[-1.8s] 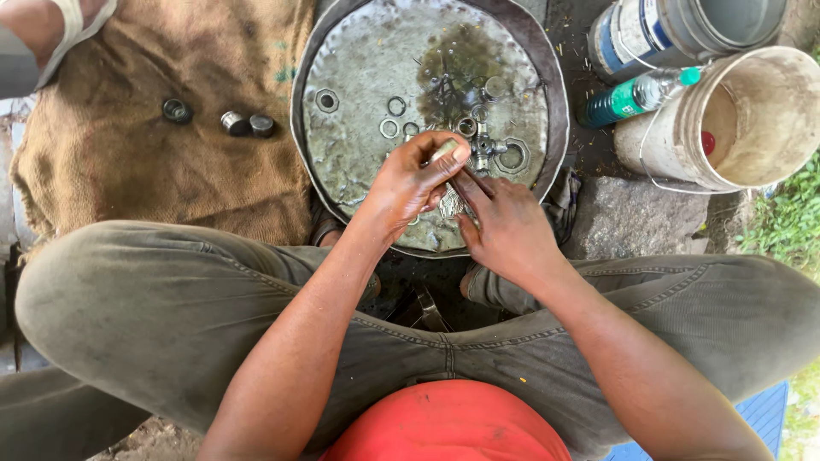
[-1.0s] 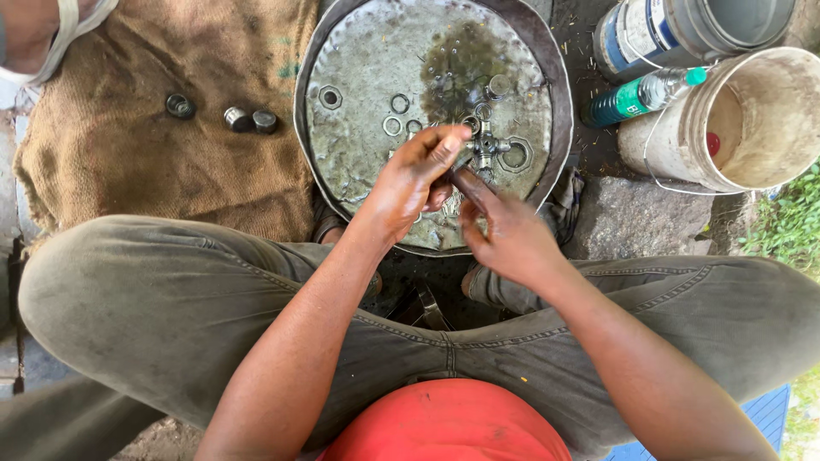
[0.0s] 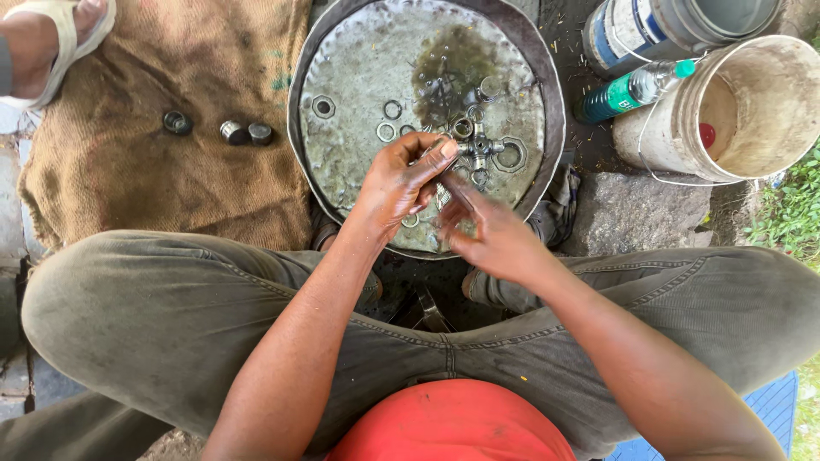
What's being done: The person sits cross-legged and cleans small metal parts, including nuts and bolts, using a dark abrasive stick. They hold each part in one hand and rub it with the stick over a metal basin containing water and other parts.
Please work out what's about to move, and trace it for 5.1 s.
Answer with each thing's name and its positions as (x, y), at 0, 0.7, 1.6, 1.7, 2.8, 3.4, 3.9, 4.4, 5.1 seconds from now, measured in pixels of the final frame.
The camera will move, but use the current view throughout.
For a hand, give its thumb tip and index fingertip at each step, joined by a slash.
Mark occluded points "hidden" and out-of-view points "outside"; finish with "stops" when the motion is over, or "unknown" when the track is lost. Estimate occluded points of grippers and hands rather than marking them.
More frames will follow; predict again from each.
left hand: (450, 144)/(450, 146) (442, 140)/(454, 139) (439, 136)/(457, 144) (434, 133)/(457, 150) (452, 142)/(449, 169) (435, 143)/(458, 147) (451, 148)/(452, 160) (442, 138)/(447, 153) (448, 145)/(452, 154)
right hand: (443, 234)/(443, 172) (446, 233)/(438, 169) (457, 226)/(446, 183) (459, 219)/(450, 171) (443, 246)/(433, 181) (453, 230)/(446, 171) (452, 243)/(433, 189) (456, 240)/(426, 189) (449, 242)/(435, 185)

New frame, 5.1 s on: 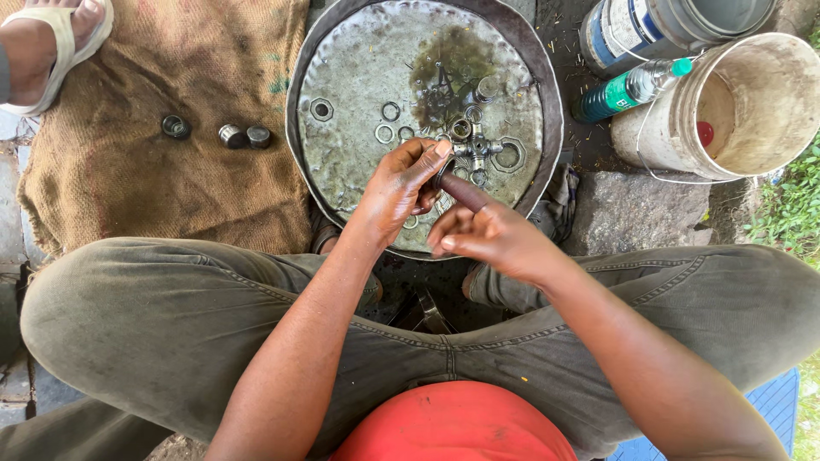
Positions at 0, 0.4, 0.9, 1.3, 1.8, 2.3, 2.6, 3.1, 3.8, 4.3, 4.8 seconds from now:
left hand: (445, 145)/(449, 154) (446, 146)/(446, 170) (431, 135)/(447, 160) (428, 131)/(451, 167) (435, 137)/(455, 161) (445, 155)/(456, 149) (444, 145)/(449, 157) (445, 146)/(435, 172) (435, 147)/(449, 146) (445, 142)/(441, 168) (433, 138)/(436, 167)
right hand: (447, 241)/(433, 185) (443, 254)/(432, 193) (449, 243)/(425, 188) (442, 251)/(425, 191) (443, 244)/(426, 188) (457, 235)/(448, 175) (445, 249)/(434, 179) (450, 243)/(439, 181) (450, 239)/(423, 193) (438, 249)/(431, 180) (450, 231)/(439, 180)

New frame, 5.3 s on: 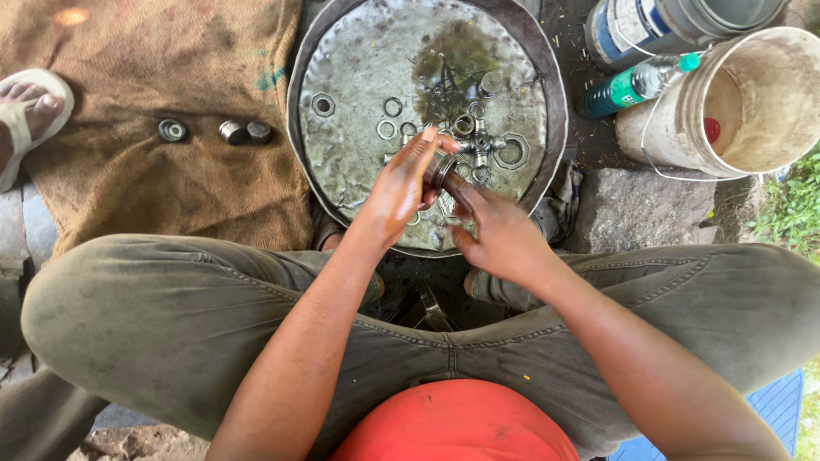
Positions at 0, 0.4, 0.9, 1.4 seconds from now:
left hand: (433, 136)/(452, 157) (452, 147)/(455, 156) stops
right hand: (455, 230)/(450, 170) (456, 227)/(455, 169) (445, 240)/(439, 175) (460, 239)/(435, 183)

